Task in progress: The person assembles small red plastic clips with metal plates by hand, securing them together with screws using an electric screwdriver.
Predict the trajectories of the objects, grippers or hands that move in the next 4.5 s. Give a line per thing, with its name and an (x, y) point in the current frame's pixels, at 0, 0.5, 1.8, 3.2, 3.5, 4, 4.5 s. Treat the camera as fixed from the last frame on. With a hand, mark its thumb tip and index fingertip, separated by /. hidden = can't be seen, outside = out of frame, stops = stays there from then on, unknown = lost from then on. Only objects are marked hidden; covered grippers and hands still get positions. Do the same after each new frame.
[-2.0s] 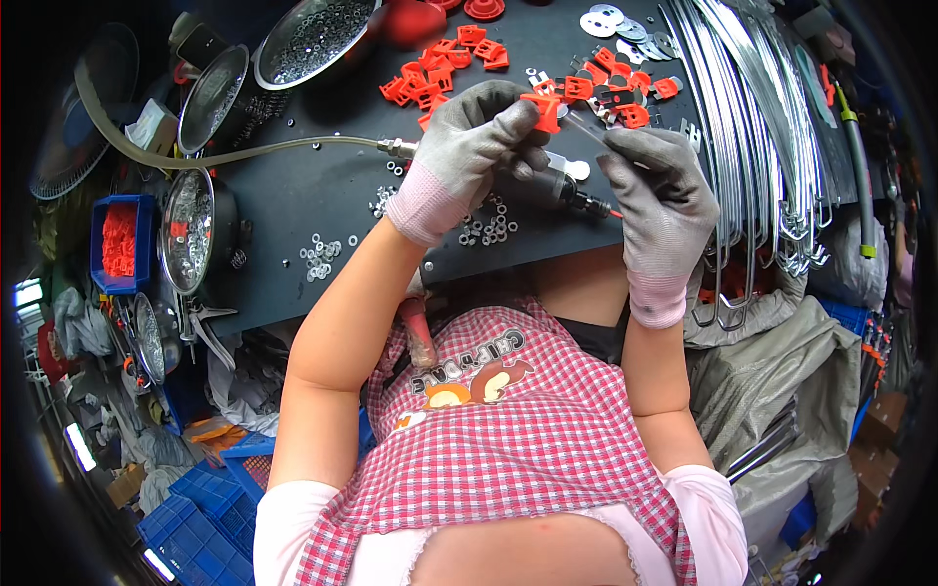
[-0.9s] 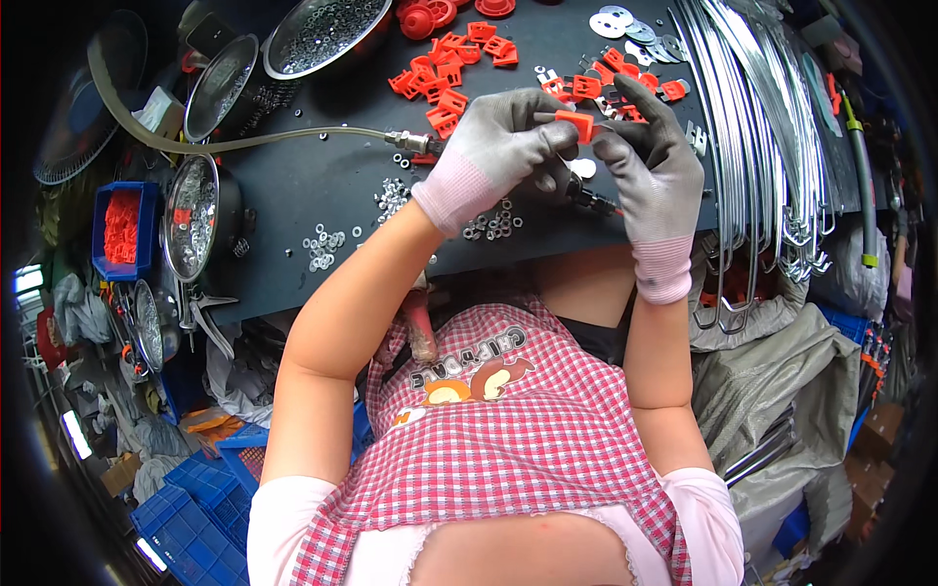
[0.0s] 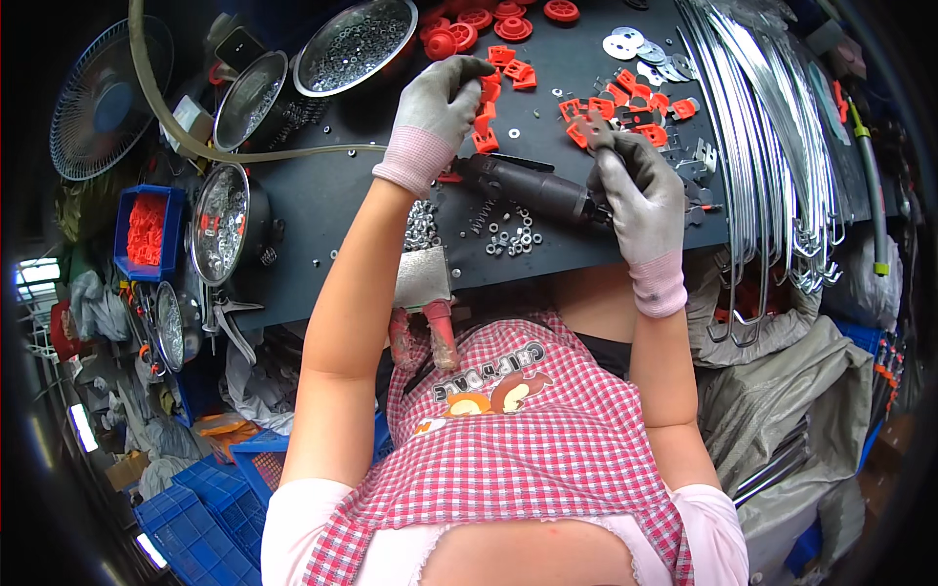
red plastic clip: (485, 88) (526, 100) (549, 119) (558, 148) (567, 154) stops
flat metal plate: (599, 135) (565, 120) (571, 133) hidden (588, 156) stops
red plastic clip: hidden hidden hidden (506, 108) (542, 123) (600, 165) (591, 159)
flat metal plate: hidden hidden hidden hidden (668, 197) (637, 167) (620, 169)
left hand: (484, 85)/(488, 73) (514, 88)/(520, 74) (539, 111)/(540, 87) (504, 112)/(504, 91) (527, 124)/(532, 102) (596, 160)/(590, 150) (588, 151)/(579, 139)
right hand: (602, 153)/(592, 151) (584, 137)/(579, 129) (587, 140)/(579, 134) (563, 151)/(574, 134) (696, 223)/(704, 206) (671, 174)/(673, 168) (652, 177)/(652, 169)

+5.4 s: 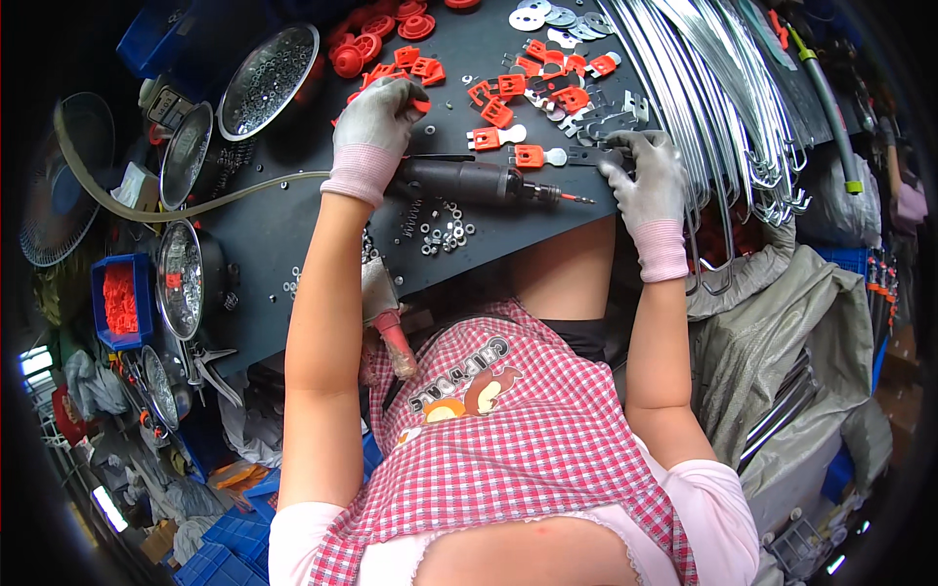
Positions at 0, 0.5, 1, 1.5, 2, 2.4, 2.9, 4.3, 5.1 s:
red plastic clip: (418, 104) (499, 144) (500, 140) (509, 135) (488, 143) stops
flat metal plate: (586, 155) (602, 145) (536, 146) (531, 138) (513, 135) (513, 135) (513, 135) (513, 135) hidden
red plastic clip: hidden hidden hidden hidden (384, 99) (474, 104) (499, 118) (535, 142) (535, 142)
flat metal plate: hidden hidden hidden hidden (616, 149) (536, 126) (539, 114) (544, 126) (544, 126)
red plastic clip: hidden hidden hidden hidden hidden hidden hidden (377, 89) (501, 111)
flat metal plate: hidden hidden hidden hidden hidden hidden hidden (611, 129) (562, 96)
left hand: (413, 111)/(415, 97) (507, 149)/(509, 138) (511, 145)/(512, 134) (512, 134)/(500, 126) (393, 113)/(372, 98) (483, 114)/(477, 95) (488, 106)/(484, 88) (379, 107)/(365, 98) (481, 108)/(491, 113)
right hand: (609, 165)/(618, 149) (616, 153)/(622, 136) (562, 157)/(559, 148) (544, 158)/(568, 125) (616, 157)/(638, 153) (558, 128)/(553, 121) (568, 116)/(560, 106) (617, 139)/(629, 119) (567, 90)/(577, 65)

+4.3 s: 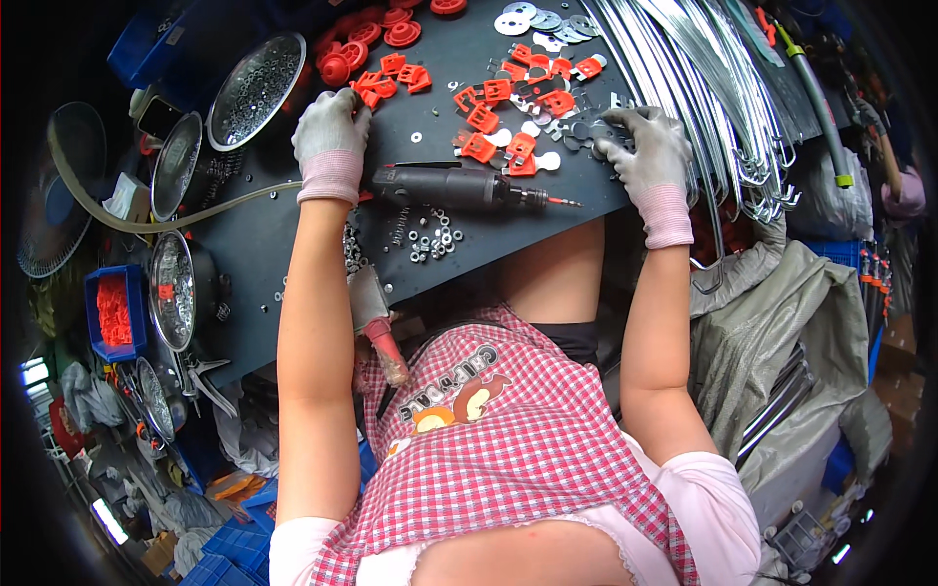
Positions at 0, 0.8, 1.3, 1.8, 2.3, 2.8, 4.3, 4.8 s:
red plastic clip: (363, 97) (486, 116) (485, 116) (486, 113) (489, 152) stops
flat metal plate: (598, 130) (546, 99) (520, 115) (508, 111) (501, 140) stops
flat metal plate: hidden hidden hidden hidden (592, 146) (591, 128) (479, 86) hidden
left hand: (365, 114)/(352, 105) (465, 113)/(476, 118) (467, 114)/(469, 118) (469, 113)/(472, 114) (430, 120)/(407, 112) (365, 119)/(343, 100) (452, 103)/(451, 86) (371, 91)/(355, 81)
right hand: (604, 140)/(616, 120) (551, 93)/(561, 67) (538, 108)/(541, 88) (507, 139)/(515, 101) (602, 151)/(642, 141) (589, 132)/(590, 125) (623, 96)/(641, 97) (635, 124)/(652, 123)

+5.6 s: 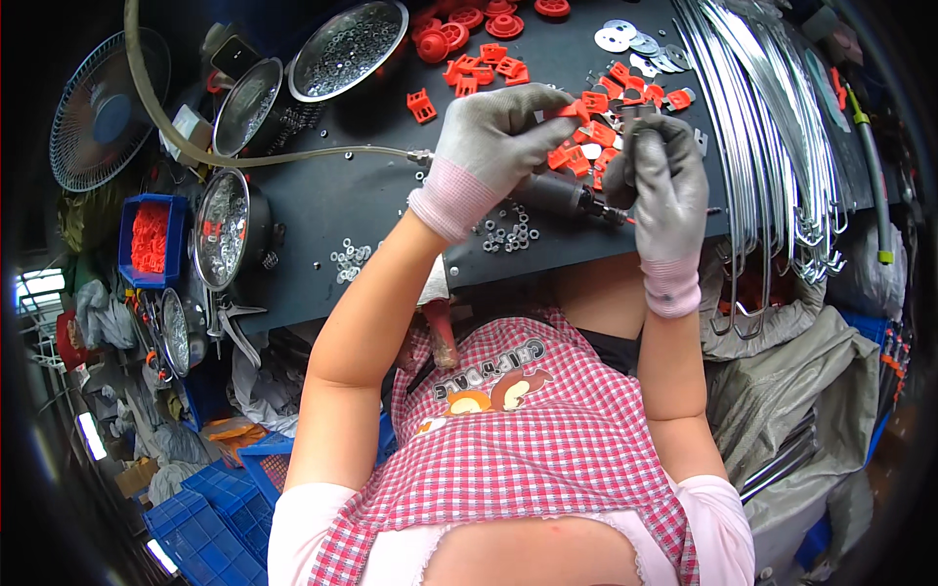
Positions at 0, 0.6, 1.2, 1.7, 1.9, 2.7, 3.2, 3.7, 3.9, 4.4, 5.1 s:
red plastic clip: (573, 111) (568, 130) (539, 116) (634, 113) (606, 146) hidden hidden hidden hidden hidden hidden
flat metal plate: (638, 114) (592, 144) (567, 125) (642, 121) (616, 147) hidden hidden hidden hidden hidden hidden
red plastic clip: hidden hidden hidden hidden hidden (581, 152) (584, 158) (587, 163) (577, 162) (584, 133) hidden
flat metal plate: hidden hidden hidden hidden hidden (687, 129) (622, 145) (606, 160) (594, 160) hidden hidden
red plastic clip: hidden hidden hidden hidden hidden (426, 101) (426, 101) (426, 101) (426, 101) (426, 101) (519, 69)
left hand: (566, 119)/(562, 107) (546, 128)/(575, 113) (522, 103)/(528, 107) (506, 107)/(511, 61) (414, 118)/(406, 98) (592, 158)/(584, 144) (589, 169)/(589, 158) (588, 172)/(592, 148) (576, 167)/(582, 144) (581, 132)/(566, 111) (507, 63)/(516, 57)
right hand: (652, 133)/(638, 129) (600, 160)/(612, 155) (574, 146)/(587, 141) (618, 118)/(631, 118) (616, 149)/(634, 143) (691, 145)/(688, 135) (637, 151)/(634, 126) (620, 169)/(618, 152) (620, 175)/(613, 162) (696, 152)/(690, 129) (666, 136)/(662, 127)

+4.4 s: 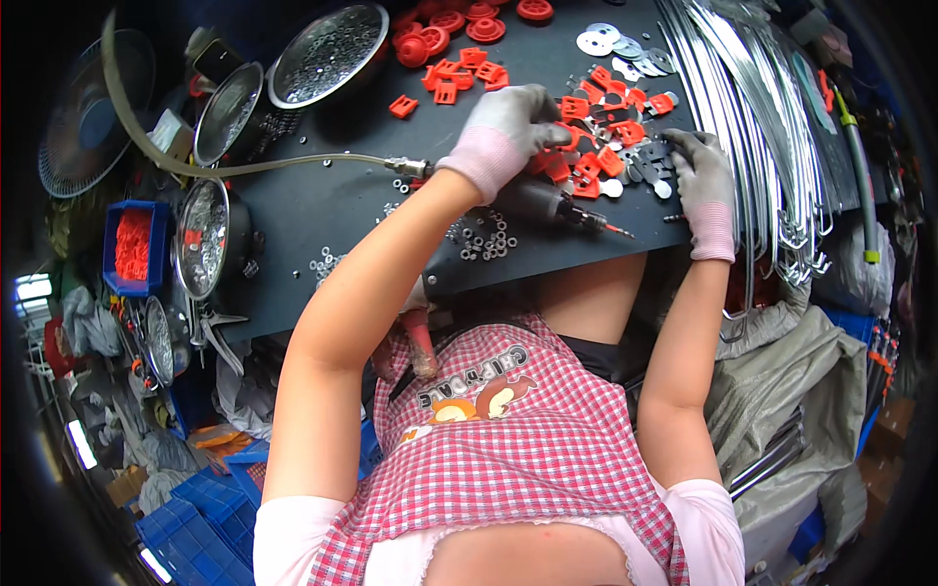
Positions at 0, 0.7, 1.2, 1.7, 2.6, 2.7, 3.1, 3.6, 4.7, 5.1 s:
red plastic clip: (403, 105) (498, 72) (531, 107) (526, 108) (555, 139) (560, 139) hidden hidden hidden hidden
flat metal plate: hidden (627, 117) (563, 127) (559, 134) hidden hidden hidden hidden hidden hidden
red plastic clip: hidden hidden hidden hidden hidden hidden (422, 48) (555, 107) hidden hidden
flat metal plate: hidden hidden hidden hidden (646, 177) (647, 176) (662, 146) (592, 117) hidden hidden
left hand: (561, 136)/(546, 115) (487, 66)/(496, 60) (503, 95)/(549, 90) (501, 98)/(523, 81) (557, 148)/(540, 135) (558, 143)/(534, 114) (437, 65)/(434, 50) (535, 109)/(556, 106) (495, 85)/(472, 65) (501, 95)/(487, 84)
right hand: (679, 155)/(673, 131) (648, 140)/(644, 131) (578, 149)/(590, 140) (581, 160)/(589, 150) (654, 188)/(672, 179) (656, 188)/(673, 180) (660, 158)/(662, 166) (609, 132)/(610, 126) (659, 139)/(678, 135) (683, 131)/(680, 129)

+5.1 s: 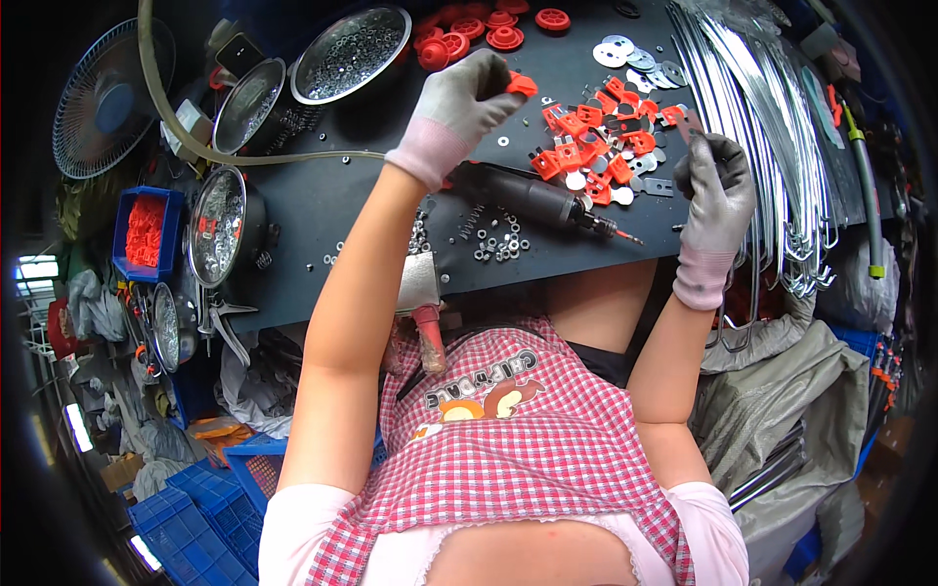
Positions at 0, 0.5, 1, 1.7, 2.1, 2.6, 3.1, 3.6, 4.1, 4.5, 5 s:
red plastic clip: (520, 85) (589, 116) (583, 121) (629, 138) hidden hidden hidden hidden hidden hidden hidden
flat metal plate: (690, 129) (607, 132) (603, 137) hidden hidden hidden hidden hidden hidden hidden hidden
red plastic clip: hidden hidden hidden (473, 78) (556, 112) (580, 137) (562, 121) (578, 137) hidden hidden hidden
flat metal plate: hidden hidden hidden hidden (642, 170) (640, 146) (601, 140) (594, 155) hidden hidden hidden
red plastic clip: hidden hidden hidden hidden hidden (466, 72) (466, 72) (466, 72) (497, 80) (521, 88) (585, 152)
flat metal plate: hidden hidden hidden hidden (643, 190) hidden hidden hidden (643, 186) (716, 180) (640, 160)
left hand: (516, 100)/(502, 89) (566, 109)/(571, 94) (575, 124)/(570, 91) (469, 82)/(461, 69) (541, 100)/(543, 107) (568, 127)/(584, 140) (551, 114)/(561, 112) (569, 127)/(558, 128) (472, 70)/(462, 54) (540, 97)/(538, 101) (572, 129)/(585, 141)
right hand: (693, 141)/(690, 139) (624, 145)/(620, 139) (613, 146)/(612, 143) (610, 152)/(627, 153) (651, 173)/(665, 156) (658, 157)/(655, 148) (631, 163)/(631, 140) (610, 169)/(616, 156) (654, 189)/(665, 178) (722, 180)/(725, 168) (638, 175)/(645, 150)

